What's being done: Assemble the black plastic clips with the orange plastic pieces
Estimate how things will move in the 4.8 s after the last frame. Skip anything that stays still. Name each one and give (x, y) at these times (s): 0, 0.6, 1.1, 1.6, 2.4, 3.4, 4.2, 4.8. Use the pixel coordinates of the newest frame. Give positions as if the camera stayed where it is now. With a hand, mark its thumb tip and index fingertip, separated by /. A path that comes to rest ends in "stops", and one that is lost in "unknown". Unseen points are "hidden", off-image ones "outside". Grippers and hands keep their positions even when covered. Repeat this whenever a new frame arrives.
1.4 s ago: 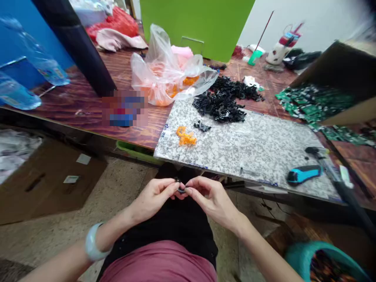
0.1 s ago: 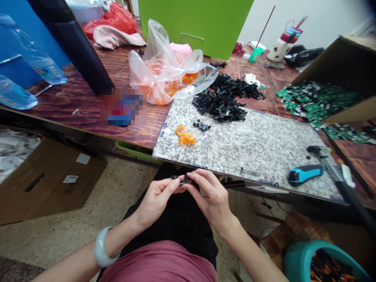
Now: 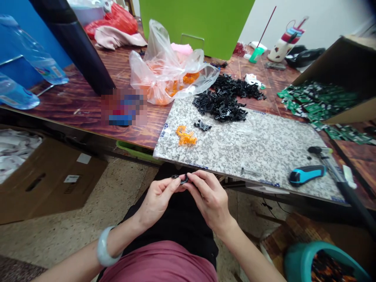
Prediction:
black plastic clip: (183, 180) (183, 178) (185, 179) (185, 181) (179, 186) (178, 198) (186, 195) (176, 200)
left hand: (181, 180)/(190, 179) (181, 178)/(188, 180) (183, 181)/(190, 183) (182, 181)/(188, 188) (179, 189)/(182, 199) (176, 194)/(176, 208) (184, 200)/(190, 212) (175, 203)/(172, 226)
right hand: (191, 185)/(186, 176) (186, 189)/(182, 189) (185, 192)/(180, 199) (184, 191)/(182, 204) (184, 191)/(187, 197) (181, 206)/(183, 197) (199, 195)/(195, 187) (182, 204)/(180, 214)

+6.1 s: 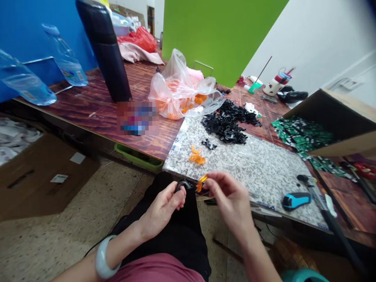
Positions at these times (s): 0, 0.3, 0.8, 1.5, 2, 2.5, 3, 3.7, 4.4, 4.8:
black plastic clip: (184, 185) (187, 189) (190, 189) (189, 191) (189, 199) (190, 204) (191, 207) (194, 210) hidden hidden
orange plastic piece: (201, 183) (189, 192) (191, 191) (190, 194) (189, 204) (190, 208) (190, 210) (194, 213) hidden hidden
left hand: (184, 190)/(185, 198) (191, 199)/(188, 204) (190, 197)/(190, 207) (187, 198)/(188, 210) (186, 206)/(186, 218) (186, 212)/(187, 223) (189, 212)/(186, 224) (191, 214)/(186, 226) (187, 206)/(191, 208) (190, 212)/(195, 214)
right hand: (208, 180)/(206, 177) (198, 193)/(195, 190) (200, 195)/(197, 191) (197, 197)/(196, 191) (194, 202)/(190, 199) (195, 209)/(192, 206) (196, 209)/(191, 209) (198, 213)/(195, 214) outside (218, 154)/(219, 148)

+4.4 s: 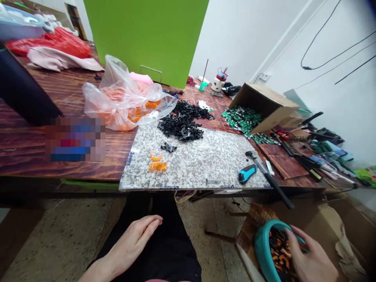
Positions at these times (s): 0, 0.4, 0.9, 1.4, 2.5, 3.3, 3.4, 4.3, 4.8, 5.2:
black plastic clip: hidden hidden (175, 141) (185, 144) (165, 209) (157, 208) stops
left hand: (158, 221)/(165, 220) (160, 228)/(167, 227) (152, 223)/(160, 223) (155, 224)/(164, 227) (162, 209)/(172, 209) (151, 210)/(161, 206) (151, 209)/(160, 205) (151, 213)/(165, 210) (155, 213)/(165, 216) (152, 212)/(162, 217)
right hand: (287, 231)/(289, 228) (176, 157)/(176, 152) (179, 145)/(178, 146) (188, 146)/(187, 148) (173, 203)/(178, 213) (214, 152)/(214, 155) (214, 154)/(213, 158) (161, 221)/(157, 227) (160, 223)/(157, 230) (158, 223)/(155, 229)

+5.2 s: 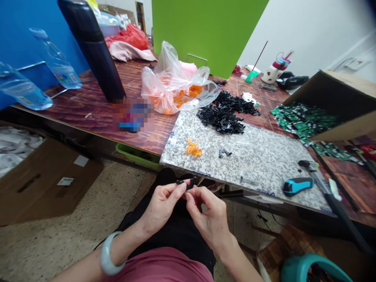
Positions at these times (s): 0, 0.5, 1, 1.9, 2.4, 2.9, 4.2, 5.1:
black plastic clip: (189, 183) (189, 184) (189, 185) (182, 201) (184, 194) (181, 198) (179, 225) (171, 182)
left hand: (186, 186)/(193, 193) (186, 186)/(194, 193) (185, 188)/(192, 188) (187, 201)/(183, 218) (183, 191)/(185, 201) (181, 193)/(184, 203) (176, 229)/(179, 246) (165, 172)/(168, 194)
right hand: (190, 196)/(187, 201) (189, 197)/(186, 201) (190, 192)/(192, 199) (184, 210)/(192, 204) (185, 204)/(189, 192) (186, 199)/(185, 198) (187, 226)/(182, 232) (204, 142)/(200, 143)

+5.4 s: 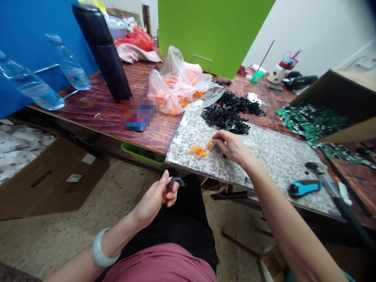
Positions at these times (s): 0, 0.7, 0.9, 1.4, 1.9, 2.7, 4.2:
black plastic clip: (176, 182) (181, 181) (181, 181) (182, 182) (184, 185) (186, 196) (188, 206)
orange plastic piece: (210, 144) (181, 186) (182, 182) (183, 184) (184, 188) (186, 200) (189, 210)
left hand: (170, 170)/(175, 192) (176, 179)/(178, 198) (181, 186)/(180, 200) (181, 188)/(182, 201) (182, 192)/(182, 203) (184, 203)/(183, 214) (188, 214)/(185, 224)
right hand: (214, 141)/(213, 142) (190, 186)/(185, 182) (190, 186)/(186, 182) (191, 188)/(186, 184) (190, 192)/(188, 183) (189, 199)/(186, 196) (190, 209)/(188, 208)

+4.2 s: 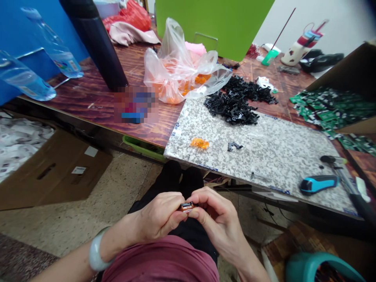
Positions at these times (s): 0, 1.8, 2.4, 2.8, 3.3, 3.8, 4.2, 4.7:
black plastic clip: (234, 146) (234, 146) (232, 142) (207, 177) (198, 144) (196, 156) (208, 157) (215, 166)
left hand: (186, 216)/(183, 224) (192, 195)/(197, 196) (188, 188)/(196, 186) (202, 171)/(210, 171) unknown

